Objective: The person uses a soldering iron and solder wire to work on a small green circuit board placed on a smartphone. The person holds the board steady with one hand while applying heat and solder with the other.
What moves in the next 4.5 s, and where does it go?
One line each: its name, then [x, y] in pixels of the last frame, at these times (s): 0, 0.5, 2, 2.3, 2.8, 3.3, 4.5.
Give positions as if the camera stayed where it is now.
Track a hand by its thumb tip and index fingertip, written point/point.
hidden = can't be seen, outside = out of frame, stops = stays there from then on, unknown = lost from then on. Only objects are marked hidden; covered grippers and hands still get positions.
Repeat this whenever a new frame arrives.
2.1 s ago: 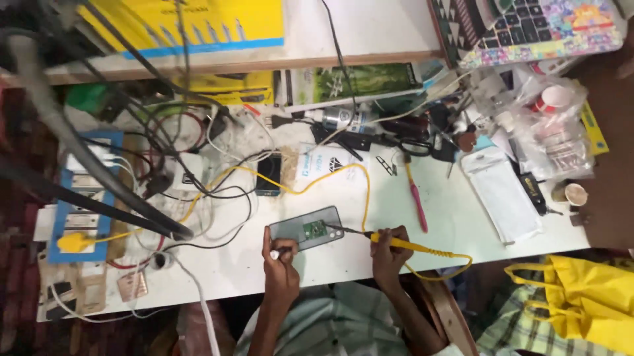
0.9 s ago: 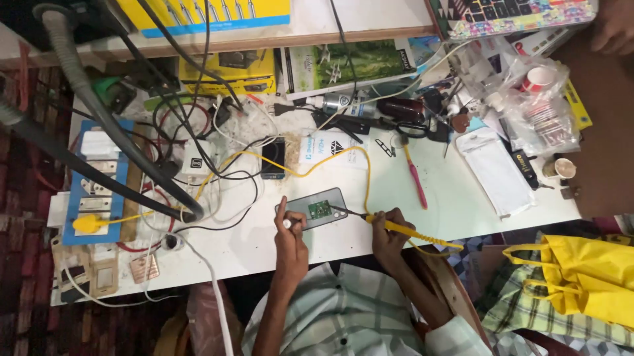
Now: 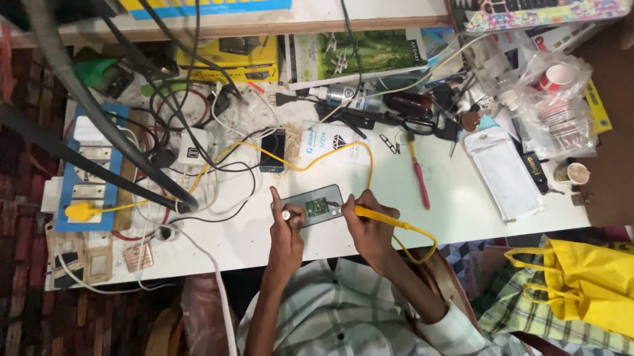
yellow soldering iron: [376, 216] [383, 230] [408, 220] [406, 217] [398, 230] [390, 234] [396, 234]
thin purple precision tool with white cap: [290, 215] [298, 210] [295, 207] [294, 204] [295, 200] [270, 189] [270, 189]
left hand: [294, 214]/[272, 187] [296, 219]/[285, 186] [290, 223]/[265, 202] [292, 224]/[268, 202] [286, 233]/[296, 214] [250, 272]/[254, 259] [257, 271]/[257, 253]
right hand: [348, 203]/[346, 197] [359, 215]/[368, 225] [404, 208]/[395, 213] [401, 206]/[393, 211] [385, 215]/[385, 224] [375, 217]/[377, 224] [384, 219]/[381, 227]

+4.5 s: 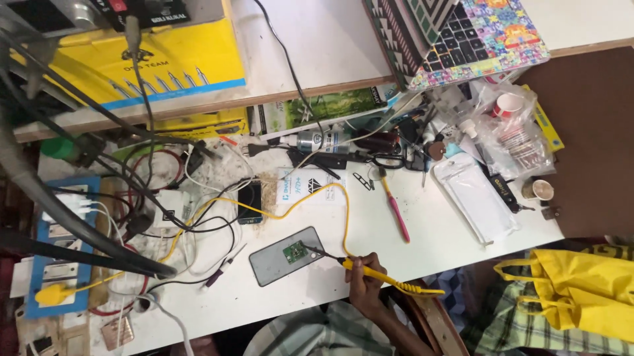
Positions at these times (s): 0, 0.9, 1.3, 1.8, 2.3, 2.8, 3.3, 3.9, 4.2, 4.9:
yellow soldering iron: [371, 273] [371, 258] [370, 267] [368, 262] [374, 263] [365, 263] [363, 264] [365, 265] [361, 279] [362, 284]
thin purple precision tool with white cap: [220, 271] [220, 271] [220, 271] [194, 284] [203, 289] [207, 302] [227, 283] [243, 286] [246, 289] [276, 289]
left hand: [235, 332]/[233, 313] [238, 339]/[235, 315] [233, 339]/[227, 313] [247, 275]/[213, 271] [219, 287]/[201, 283] [231, 289]/[223, 285] [251, 272]/[250, 266] [267, 271]/[267, 264] [266, 275]/[266, 263] [277, 279]/[278, 270]
right hand: [358, 259]/[357, 267] [358, 251]/[356, 258] [358, 256]/[355, 263] [352, 257]/[353, 260] [360, 253]/[359, 258] [351, 251]/[355, 258] [348, 252]/[352, 259] [347, 248]/[352, 257] [342, 261]/[349, 269] [340, 267]/[345, 272]

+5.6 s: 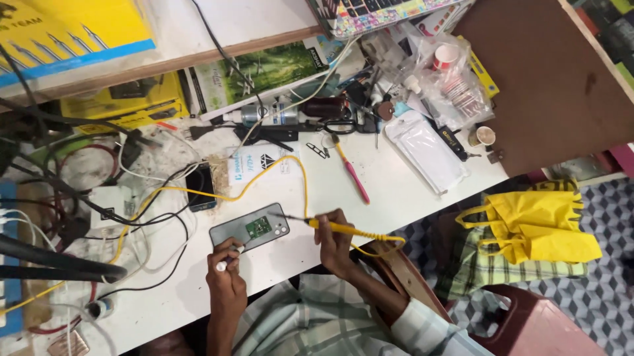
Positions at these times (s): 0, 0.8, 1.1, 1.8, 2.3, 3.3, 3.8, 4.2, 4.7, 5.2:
yellow soldering iron: [337, 227] [343, 226] [346, 222] [350, 223] [344, 221] [342, 227] [344, 221] [342, 219] [348, 228] [344, 239]
thin purple precision tool with white cap: [229, 260] [230, 259] [232, 262] [232, 250] [237, 250] [236, 251] [236, 256] [233, 257] [239, 251] [247, 249]
grey smartphone: [250, 228] [241, 233] [243, 234] [243, 237] [244, 233] [248, 235] [247, 234] [247, 235] [251, 227] [263, 224]
small green circuit board: [259, 227] [250, 229] [251, 231] [250, 235] [251, 231] [255, 232] [255, 230] [255, 232] [259, 225] [271, 221]
left hand: [230, 259]/[232, 254] [233, 258]/[228, 253] [236, 261]/[231, 255] [234, 256]/[208, 235] [243, 256]/[233, 235] [244, 255]/[224, 235] [242, 263]/[231, 248] [242, 261]/[220, 248] [249, 255]/[241, 245] [254, 258]/[249, 249]
right hand: [324, 215]/[319, 222] [332, 216]/[325, 222] [335, 211]/[330, 215] [343, 213]/[337, 219] [341, 210]/[335, 218] [330, 218]/[328, 225] [338, 212]/[331, 218] [335, 210]/[329, 219] [337, 216]/[337, 226] [327, 232]/[326, 228]

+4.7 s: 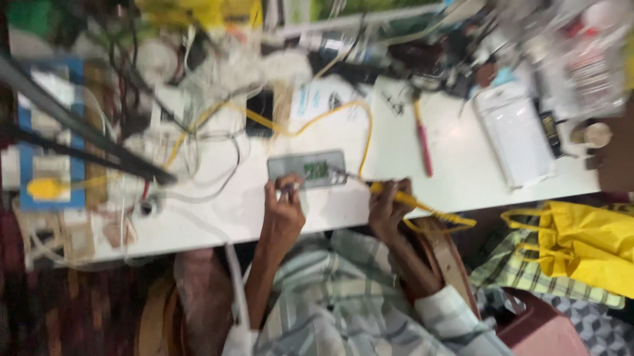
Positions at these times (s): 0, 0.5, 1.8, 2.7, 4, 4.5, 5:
yellow soldering iron: [400, 197] [395, 207] [397, 198] [403, 187] [403, 187] [393, 182] [397, 178]
grey smartphone: [307, 170] [314, 169] [309, 173] [302, 180] stops
left hand: [295, 196]/[291, 184] [298, 200]/[296, 190] [300, 199]/[302, 194] [293, 198]/[296, 191] [297, 192]/[291, 185] [299, 195]/[288, 181] [298, 195]/[294, 186]
right hand: [392, 182]/[388, 192] [379, 196]/[379, 191] [388, 180]/[383, 190] [401, 175]/[394, 182] [399, 175]/[390, 182] [385, 167]/[383, 179] [391, 167]/[387, 175]

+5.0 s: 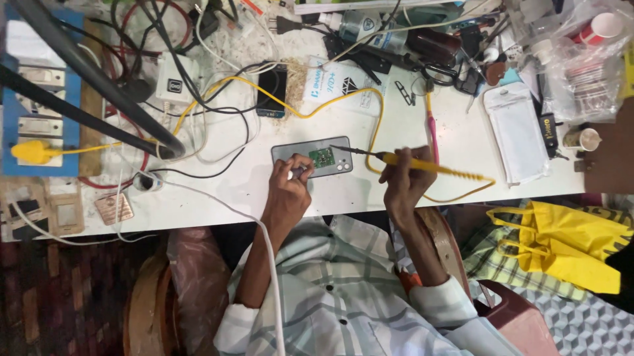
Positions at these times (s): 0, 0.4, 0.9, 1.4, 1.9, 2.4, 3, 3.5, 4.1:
yellow soldering iron: [410, 162] [417, 179] [408, 181] [412, 174] [416, 179] [412, 176] [419, 178] [404, 176] [403, 173]
thin purple precision tool with white cap: [296, 173] [299, 175] [291, 171] [291, 167] [285, 173] [291, 176] [290, 175] [283, 169] [281, 162]
grey smartphone: [312, 159] [314, 157] [312, 150] [313, 147] [312, 154] [317, 153] [316, 152] [311, 148] [301, 140]
small green circuit board: [321, 157] [324, 156] [321, 150] [322, 147] [322, 156] [326, 153] [325, 153] [320, 148] [311, 139]
left hand: [303, 174]/[302, 162] [306, 172]/[301, 165] [299, 181]/[296, 174] [298, 171]/[290, 163] [295, 169]/[284, 163] [301, 166]/[293, 161] [301, 170]/[293, 167] [299, 170]/[296, 167] [293, 164]/[280, 179]
right hand: [405, 150]/[399, 158] [414, 163]/[406, 168] [403, 172]/[395, 177] [410, 165]/[399, 170] [416, 164]/[404, 169] [410, 163]/[401, 167] [418, 165]/[408, 168] [392, 170]/[388, 169] [398, 168]/[391, 166]

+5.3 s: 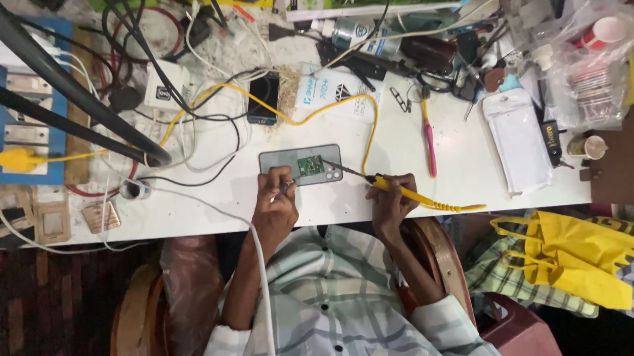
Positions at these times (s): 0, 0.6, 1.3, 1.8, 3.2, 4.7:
yellow soldering iron: [401, 191] [399, 192] [400, 188] [400, 189] [380, 194] [396, 187]
thin purple precision tool with white cap: [280, 192] [280, 190] [279, 191] [277, 192] [280, 178] [271, 176]
left hand: [290, 190]/[277, 188] [289, 185]/[282, 186] [290, 185]/[276, 188] [290, 186]/[275, 186] [293, 178]/[279, 169] [283, 179]/[288, 175]
right hand: [395, 179]/[388, 182] [395, 180]/[387, 185] [396, 176]/[386, 181] [396, 176]/[385, 183] [364, 182]/[366, 175] [392, 172]/[387, 180]

